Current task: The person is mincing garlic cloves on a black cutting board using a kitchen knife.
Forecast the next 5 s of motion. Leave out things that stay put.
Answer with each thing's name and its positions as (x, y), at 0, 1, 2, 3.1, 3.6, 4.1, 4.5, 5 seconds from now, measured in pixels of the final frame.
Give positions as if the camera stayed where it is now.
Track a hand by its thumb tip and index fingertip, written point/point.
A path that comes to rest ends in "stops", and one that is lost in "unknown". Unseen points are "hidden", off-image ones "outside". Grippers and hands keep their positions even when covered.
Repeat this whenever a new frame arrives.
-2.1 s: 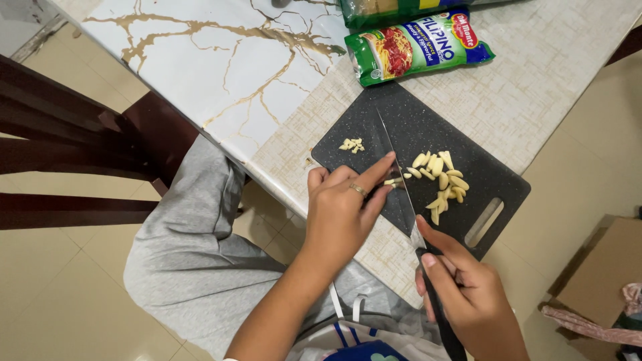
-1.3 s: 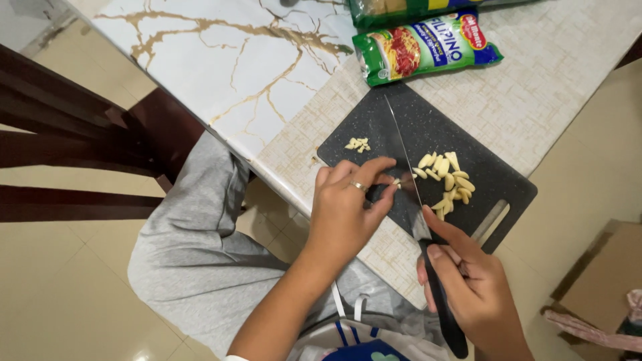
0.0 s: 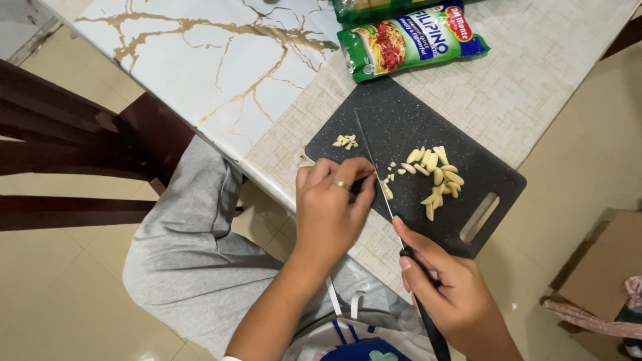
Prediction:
black-handled kitchen knife: (399, 239) (409, 236) (531, 250) (517, 235) (494, 242) (432, 238) (440, 234) (446, 233)
peeled garlic sliver: (385, 185) (397, 174) hidden hidden hidden hidden hidden hidden
left hand: (372, 182)/(369, 169) (373, 175)/(375, 169) (412, 198)/(418, 180) (368, 147)/(387, 138) (394, 187)/(401, 180) (363, 180)/(372, 166) (357, 153)/(358, 144) (349, 138)/(357, 123)
right hand: (405, 267)/(396, 225) (419, 280)/(412, 237) (565, 307)/(553, 260) (542, 272)/(536, 233) (519, 285)/(508, 237) (447, 270)/(438, 230) (457, 266)/(448, 226) (466, 271)/(457, 228)

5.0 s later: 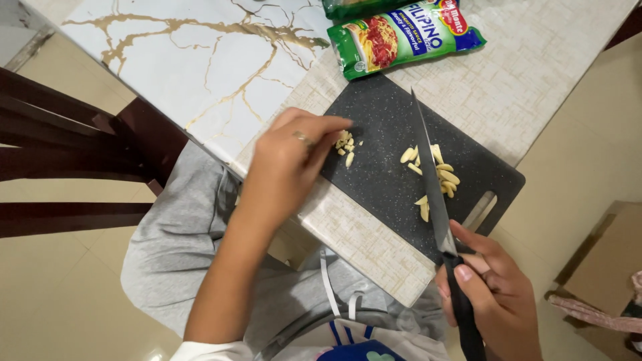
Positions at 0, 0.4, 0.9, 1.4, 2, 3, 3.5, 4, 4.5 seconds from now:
black-handled kitchen knife: (442, 233) (445, 229) (440, 233) (421, 243) (416, 238) (414, 237) (412, 237) (444, 231) (479, 222)
peeled garlic sliver: (349, 159) (362, 165) (378, 173) (394, 180) (390, 182) (390, 184) (389, 185) (393, 180) hidden
left hand: (338, 137)/(345, 122) (356, 171)/(348, 163) (355, 182)/(356, 172) (385, 185)/(379, 171) (384, 189)/(375, 172) (384, 191)/(368, 171) (382, 192)/(368, 170) (382, 184)/(377, 170) (377, 171)/(375, 166)
right hand: (463, 272)/(454, 227) (467, 272)/(457, 227) (463, 274)/(453, 229) (439, 274)/(425, 233) (433, 267)/(423, 225) (431, 260)/(418, 224) (430, 258)/(416, 224) (461, 267)/(452, 221) (502, 263)/(500, 215)

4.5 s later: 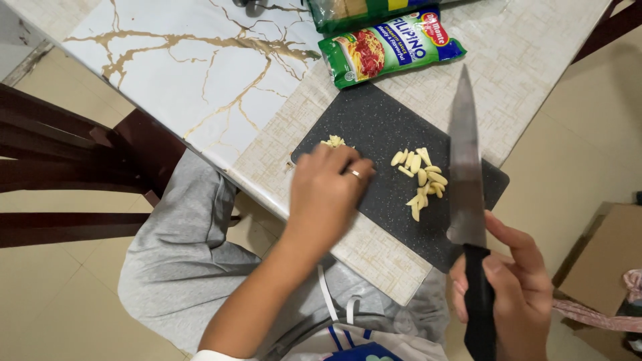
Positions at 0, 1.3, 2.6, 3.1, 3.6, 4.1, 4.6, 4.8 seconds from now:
black-handled kitchen knife: (468, 223) (464, 222) (439, 232) (434, 232) (413, 240) (405, 238) stops
peeled garlic sliver: (405, 171) (405, 171) (389, 170) (389, 173) (392, 170) (381, 174) stops
left hand: (370, 176)/(369, 171) (337, 148)/(347, 136) (380, 181)/(388, 167) (381, 182)/(385, 168) (380, 182)/(387, 167) (372, 187)/(379, 173) stops
right hand: (492, 261)/(488, 215) (484, 254)/(477, 211) (456, 259)/(446, 221) (452, 257)/(441, 219) (425, 267)/(416, 226) (419, 268)/(409, 230) stops

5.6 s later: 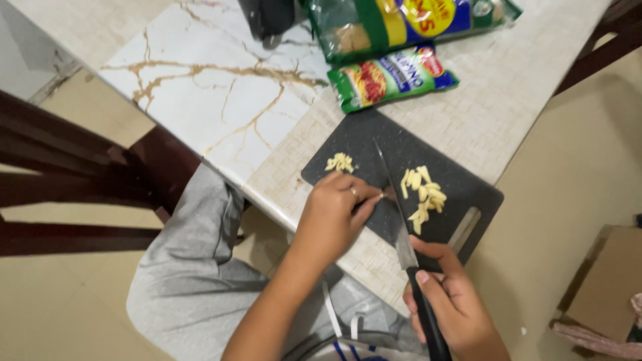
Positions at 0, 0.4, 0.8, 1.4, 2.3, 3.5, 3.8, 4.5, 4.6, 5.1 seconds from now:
black-handled kitchen knife: (406, 253) (408, 249) (401, 249) (402, 246) (402, 248) (400, 247) (397, 247) (436, 233) (434, 234) (441, 234)
left hand: (376, 202)/(377, 194) (377, 202)/(377, 195) (377, 200)/(376, 194) (375, 201)/(375, 195) (373, 201)/(370, 195) (369, 205)/(369, 196) (368, 204)/(367, 196) (367, 203)/(371, 188) (385, 205)/(388, 183) (368, 182)/(368, 175)
right hand: (421, 274)/(410, 238) (420, 273)/(409, 235) (417, 277)/(404, 236) (417, 266)/(404, 232) (417, 268)/(402, 235) (417, 268)/(403, 234) (413, 269)/(402, 238) (458, 259)/(447, 221) (458, 259)/(447, 223) (463, 263)/(453, 226)

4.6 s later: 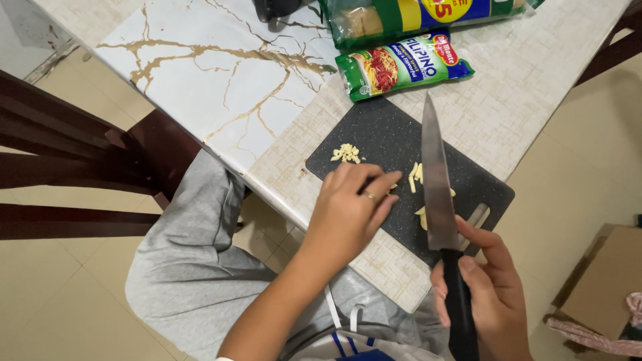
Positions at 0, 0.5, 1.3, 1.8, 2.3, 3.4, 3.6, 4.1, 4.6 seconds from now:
black-handled kitchen knife: (443, 232) (450, 232) (450, 232) (457, 231) (460, 234) (458, 235) (457, 234) (431, 249) (411, 254)
peeled garlic sliver: (412, 182) (412, 182) (412, 182) (412, 182) hidden (414, 193) (417, 193) (387, 194) (385, 187)
left hand: (394, 201)/(398, 178) (376, 176)/(376, 169) (361, 163)/(359, 156) (397, 184)/(410, 178) (407, 189)/(413, 185) (397, 199)/(408, 193) (409, 198)/(410, 194) (379, 200)/(378, 196) (376, 197)/(375, 187)
right hand: (467, 259)/(457, 220) (472, 263)/(463, 224) (469, 264)/(461, 226) (478, 262)/(469, 224) (479, 265)/(473, 224) (477, 267)/(472, 228) (476, 266)/(470, 227) (453, 281)/(444, 244) (430, 282)/(415, 243)

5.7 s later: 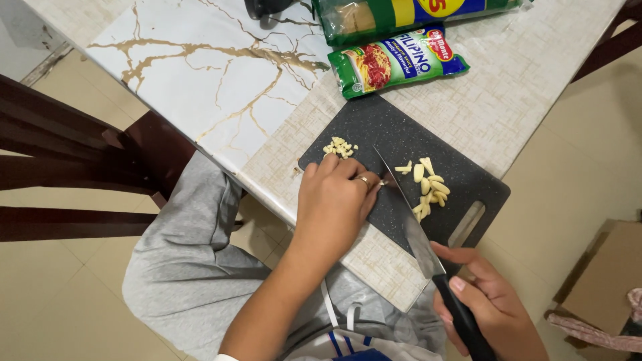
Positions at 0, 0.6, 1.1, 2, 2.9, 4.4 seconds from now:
black-handled kitchen knife: (427, 259) (417, 254) (415, 251) (409, 251) (411, 250) (402, 249)
peeled garlic sliver: (382, 183) (379, 184) (379, 185) (374, 189) stops
left hand: (376, 191)/(376, 184) (376, 192)/(373, 186) (375, 193)/(373, 185) (371, 195)/(367, 190) (368, 196)/(369, 187) (367, 200)/(363, 194)
right hand: (454, 287)/(438, 255) (441, 281)/(426, 245) (437, 276)/(423, 245) (431, 274)/(414, 239) (431, 276)/(418, 240) (415, 268)/(399, 232)

